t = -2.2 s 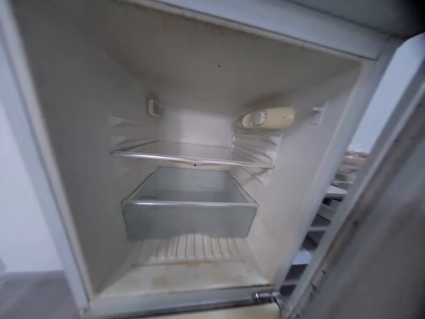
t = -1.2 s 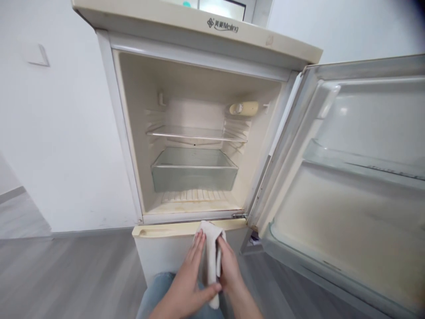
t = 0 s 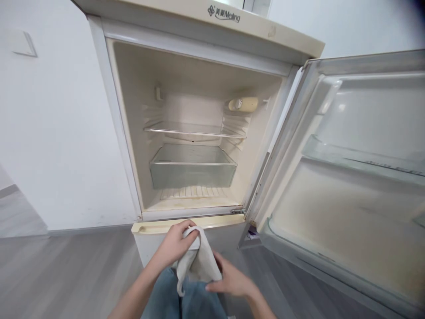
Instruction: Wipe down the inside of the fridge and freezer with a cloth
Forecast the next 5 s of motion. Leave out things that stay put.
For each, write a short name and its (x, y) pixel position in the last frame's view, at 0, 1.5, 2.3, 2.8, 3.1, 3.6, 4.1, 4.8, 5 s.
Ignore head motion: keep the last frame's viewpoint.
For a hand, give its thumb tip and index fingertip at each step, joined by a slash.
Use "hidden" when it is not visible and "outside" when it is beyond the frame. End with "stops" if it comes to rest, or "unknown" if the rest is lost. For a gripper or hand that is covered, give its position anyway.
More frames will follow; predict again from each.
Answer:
white cleaning cloth: (198, 260) (221, 259) (224, 251) (231, 240) (236, 246) (227, 246) (222, 252) (204, 246) (209, 250)
upper fridge door with clear shelves: (355, 183) (355, 183) (355, 183) (355, 183) (355, 183) (355, 183) (355, 183) (355, 183) (377, 185)
left hand: (196, 229)/(197, 233) (198, 241)/(202, 237) (190, 231)/(193, 227) (194, 222)/(194, 222) (198, 222)/(197, 219) (192, 224)/(191, 227) (207, 231)/(202, 237) (199, 231)/(200, 230) (204, 236)/(203, 234)
right hand: (209, 284)/(203, 251) (266, 246)/(262, 245) (273, 245)/(271, 241) (279, 237)/(273, 233) (282, 237)/(280, 234) (275, 240)/(272, 237) (241, 236)/(243, 236) (277, 239)/(283, 236) (281, 229)/(290, 226)

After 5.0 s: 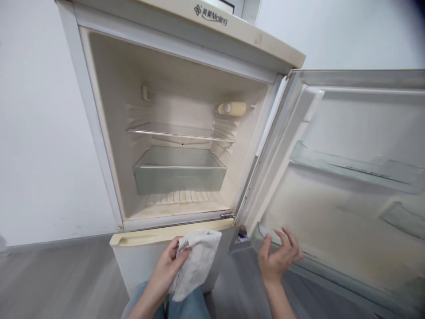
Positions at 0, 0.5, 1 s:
upper fridge door with clear shelves: (353, 190) (351, 181) (328, 167)
right hand: (269, 234)/(277, 231) (270, 226)/(283, 222) (276, 220)/(285, 214)

